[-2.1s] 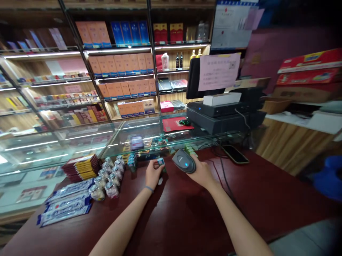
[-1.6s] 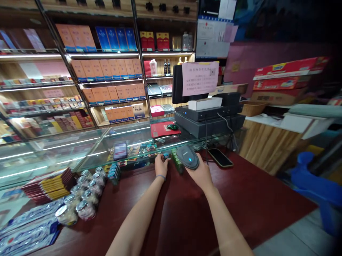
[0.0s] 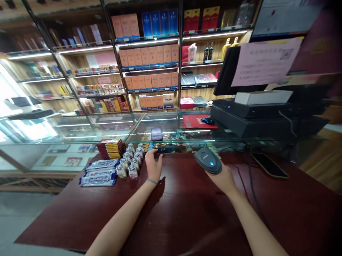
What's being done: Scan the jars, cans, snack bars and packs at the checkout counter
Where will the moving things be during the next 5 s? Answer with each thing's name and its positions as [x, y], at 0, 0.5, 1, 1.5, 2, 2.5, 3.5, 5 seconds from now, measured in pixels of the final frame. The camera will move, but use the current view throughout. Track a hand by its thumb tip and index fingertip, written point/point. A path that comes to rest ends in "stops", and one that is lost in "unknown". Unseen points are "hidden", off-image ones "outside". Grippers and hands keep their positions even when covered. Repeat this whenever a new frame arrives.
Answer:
gray handheld barcode scanner: [208, 161] [191, 172] [189, 173] [184, 181] [188, 176] [215, 158] [234, 155] [190, 171]
small blue-green gum pack: [151, 154] [151, 153] [157, 156] [160, 159] [161, 161] [174, 161] [201, 150] [202, 149]
left hand: [161, 155]/[158, 151] [153, 159]/[150, 150] [158, 158]/[155, 152] [158, 157]/[157, 150] [161, 159]/[159, 155] [176, 162]/[171, 157] [202, 152]/[200, 149] [155, 158]/[148, 147]
right hand: [206, 168]/[207, 159] [194, 178]/[191, 171] [194, 180]/[190, 170] [192, 186]/[186, 178] [196, 181]/[191, 171] [216, 165]/[219, 158] [231, 161]/[237, 156] [195, 176]/[191, 167]

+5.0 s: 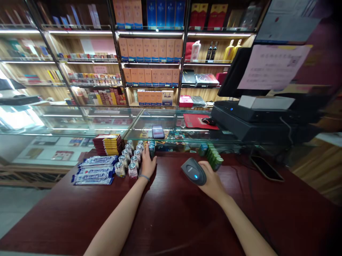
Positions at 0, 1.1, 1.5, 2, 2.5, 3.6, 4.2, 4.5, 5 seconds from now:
gray handheld barcode scanner: [193, 172] [185, 184] [187, 179] [214, 161] [239, 156] [229, 153] [195, 166] [186, 173] [184, 175]
small blue-green gum pack: [152, 150] [160, 157] [160, 157] [181, 156] [205, 151] stops
small blue-green gum pack: [152, 147] [152, 147] [152, 147] [152, 147] [152, 147] [152, 147] [153, 147] [153, 149] [161, 153]
left hand: [156, 156]/[149, 144] [159, 154]/[159, 147] [159, 154]/[157, 147] [183, 156]/[179, 152] [207, 155]/[202, 152] [176, 151]/[171, 145] [158, 152]/[153, 142] [155, 151]/[153, 146] [160, 150]/[159, 144]
right hand: [199, 177]/[196, 168] [193, 189]/[188, 180] [196, 185]/[191, 174] [216, 169]/[218, 161] [238, 164]/[244, 158] [230, 160]/[231, 153] [201, 166]/[197, 160] [193, 176]/[187, 167] [192, 183]/[185, 173]

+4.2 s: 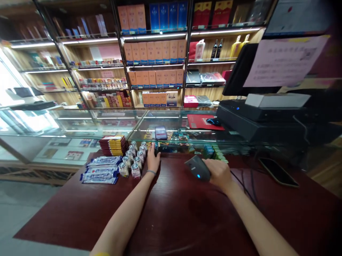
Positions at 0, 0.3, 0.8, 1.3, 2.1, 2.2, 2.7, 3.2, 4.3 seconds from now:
gray handheld barcode scanner: [198, 169] [188, 175] [186, 177] [187, 177] [230, 149] [233, 149] [238, 148] [234, 149] [192, 169]
small blue-green gum pack: [156, 149] [156, 150] [164, 154] [164, 155] [202, 156] [207, 157] [212, 156] stops
left hand: [161, 153]/[156, 143] [158, 152]/[156, 147] [163, 151]/[162, 145] [163, 152]/[163, 145] [204, 157]/[200, 153] [208, 158]/[205, 154] [212, 159]/[209, 156] [205, 159]/[198, 150] [160, 153]/[156, 145]
right hand: [204, 168]/[199, 162] [195, 178]/[189, 168] [194, 185]/[188, 175] [195, 185]/[190, 174] [227, 158]/[230, 148] [230, 157]/[233, 147] [234, 156]/[237, 149] [229, 157]/[232, 149] [194, 176]/[191, 166]

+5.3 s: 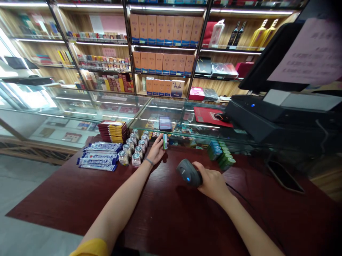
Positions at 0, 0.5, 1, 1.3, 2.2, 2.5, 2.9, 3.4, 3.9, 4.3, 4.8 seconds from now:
gray handheld barcode scanner: [189, 174] [199, 165] [243, 150] [257, 151] [253, 151] [239, 151] [205, 159] [185, 175] [182, 180] [177, 193] [186, 181]
small blue-green gum pack: [165, 142] [168, 143] [204, 154] [218, 156] stops
small clear jar of pink candy: [136, 160] [136, 160] [136, 160] [136, 160] [136, 160] [136, 160] [136, 160] [136, 162] [146, 163] [146, 163] [148, 167]
left hand: [164, 140]/[163, 134] [167, 142]/[165, 134] [203, 157]/[201, 150] [216, 160]/[215, 153] [214, 162]/[213, 154] [193, 157]/[189, 148] [138, 158]/[133, 151] [142, 169]/[136, 153] [144, 168]/[136, 152] [144, 168]/[142, 150] [145, 170]/[141, 151]
right hand: [199, 179]/[194, 167] [205, 172]/[203, 162] [237, 158]/[245, 153] [250, 157]/[259, 153] [246, 158]/[255, 153] [232, 159]/[239, 149] [201, 167]/[205, 158] [186, 183]/[185, 172] [187, 188]/[183, 175] [187, 196]/[179, 184] [192, 187]/[188, 175]

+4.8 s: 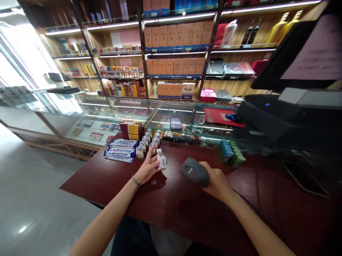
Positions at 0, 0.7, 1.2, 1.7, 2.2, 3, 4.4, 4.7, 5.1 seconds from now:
gray handheld barcode scanner: [195, 173] [237, 150] [257, 150] [259, 151] [248, 151] [198, 167] [192, 177] [194, 175] [216, 157]
small clear jar of pink candy: [161, 160] [201, 146] [214, 144] stops
small clear jar of multicolored candy: [154, 148] [154, 148] [154, 148] [154, 148] [154, 148] [153, 147] [165, 151] [165, 152] [172, 156]
left hand: [159, 161]/[155, 146] [205, 147]/[199, 138] [216, 148]/[214, 140] [215, 148]/[215, 140] [210, 148]/[206, 139] [156, 150]/[151, 140] [164, 154]/[162, 142] [162, 153]/[161, 143] [175, 154]/[171, 147]
right hand: [201, 179]/[197, 167] [236, 159]/[241, 151] [250, 156]/[259, 150] [250, 156]/[261, 150] [239, 157]/[248, 149] [199, 174]/[197, 164] [200, 182]/[194, 173] [201, 180]/[196, 168] [216, 164]/[219, 154]

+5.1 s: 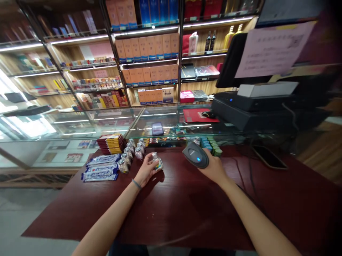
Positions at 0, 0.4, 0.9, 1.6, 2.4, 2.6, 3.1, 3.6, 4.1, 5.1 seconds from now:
gray handheld barcode scanner: [196, 155] [216, 145] [229, 142] [228, 142] [207, 151] [194, 160] [188, 164] [181, 176] [184, 170] [226, 142]
small clear jar of multicolored candy: [157, 163] [183, 148] [189, 142] stops
small clear jar of pink and white candy: [139, 153] [139, 153] [139, 153] [139, 153] [139, 153] [139, 153] [142, 153] [154, 158] [152, 159] [193, 151]
left hand: [159, 160]/[154, 154] [184, 147]/[179, 141] [193, 144]/[188, 136] [191, 146]/[189, 137] [149, 153]/[144, 147] [143, 154]/[136, 148] [144, 157]/[139, 148] [152, 159]/[149, 147] [150, 156]/[147, 148] [194, 154]/[193, 145]
right hand: [197, 162]/[198, 152] [214, 151]/[218, 145] [222, 148]/[230, 141] [221, 149]/[230, 141] [200, 158]/[205, 147] [192, 166]/[193, 156] [187, 171]/[188, 162] [188, 180]/[181, 170] [190, 177]/[185, 165] [219, 149]/[226, 144]

